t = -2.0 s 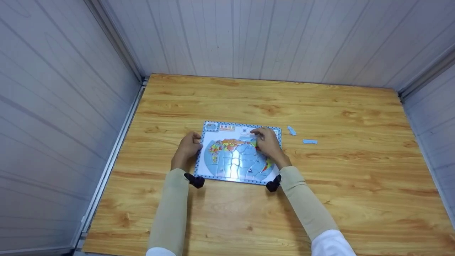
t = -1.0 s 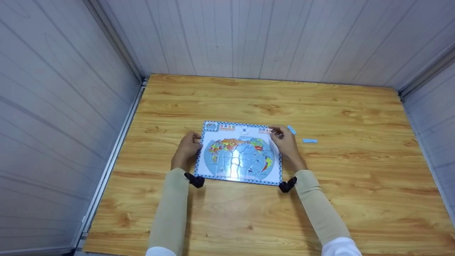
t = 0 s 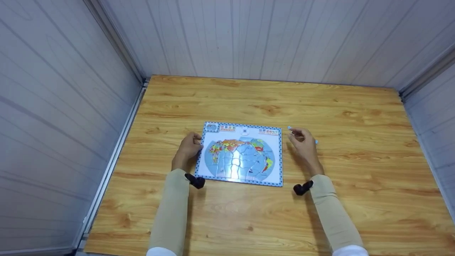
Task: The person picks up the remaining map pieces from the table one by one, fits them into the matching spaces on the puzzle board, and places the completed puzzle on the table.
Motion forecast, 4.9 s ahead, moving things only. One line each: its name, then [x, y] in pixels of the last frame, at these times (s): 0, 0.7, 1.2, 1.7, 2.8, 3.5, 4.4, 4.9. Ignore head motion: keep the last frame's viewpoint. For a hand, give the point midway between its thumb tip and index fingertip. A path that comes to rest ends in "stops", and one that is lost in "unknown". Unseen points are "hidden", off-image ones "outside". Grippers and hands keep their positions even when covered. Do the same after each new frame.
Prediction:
light blue puzzle piece: [316, 142] [316, 142] [316, 142] [316, 142] [309, 141] [309, 141] [306, 138] [299, 135]
right hand: [288, 131] [302, 133] [310, 135] [312, 138] [311, 141] [310, 140] [308, 137] [301, 135]

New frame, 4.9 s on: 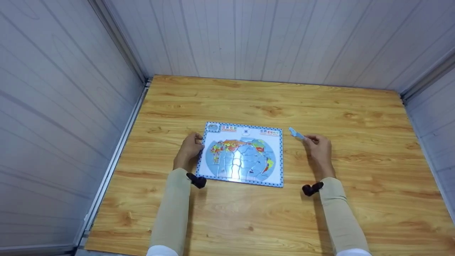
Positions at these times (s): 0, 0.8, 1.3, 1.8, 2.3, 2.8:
light blue puzzle piece: [300, 136] [288, 132] [279, 130] [272, 129] [265, 130] [258, 131]
right hand: [302, 136] [291, 131] [282, 129] [275, 129] [268, 130] [262, 130]

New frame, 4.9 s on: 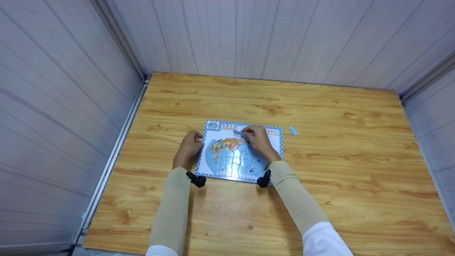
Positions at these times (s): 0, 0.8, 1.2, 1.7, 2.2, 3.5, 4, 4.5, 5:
right hand: [240, 131] [237, 132] [237, 131] [235, 132] [238, 133] [241, 135] [242, 134] [248, 129] [255, 126]

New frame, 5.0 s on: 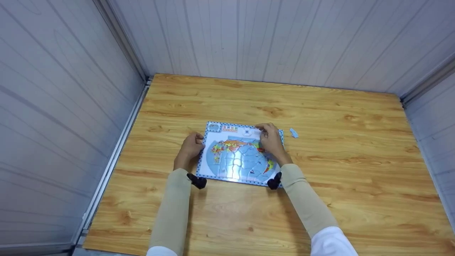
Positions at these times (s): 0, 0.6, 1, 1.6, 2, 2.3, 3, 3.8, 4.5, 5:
right hand: [256, 128] [266, 126] [271, 125] [280, 126] [286, 127] [289, 128] [291, 131] stops

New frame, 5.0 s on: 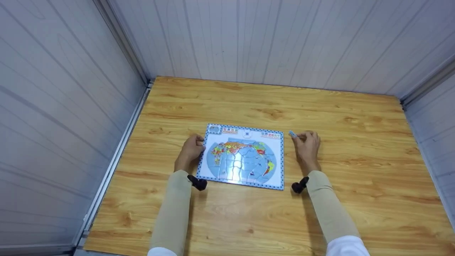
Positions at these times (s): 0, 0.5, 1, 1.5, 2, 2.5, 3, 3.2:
light blue puzzle piece: [292, 134] [290, 132] [286, 129] [281, 127] [272, 126] [266, 127] [259, 127] [256, 128]
right hand: [293, 135] [291, 132] [287, 130] [281, 128] [274, 128] [267, 127] [261, 128] [258, 128]

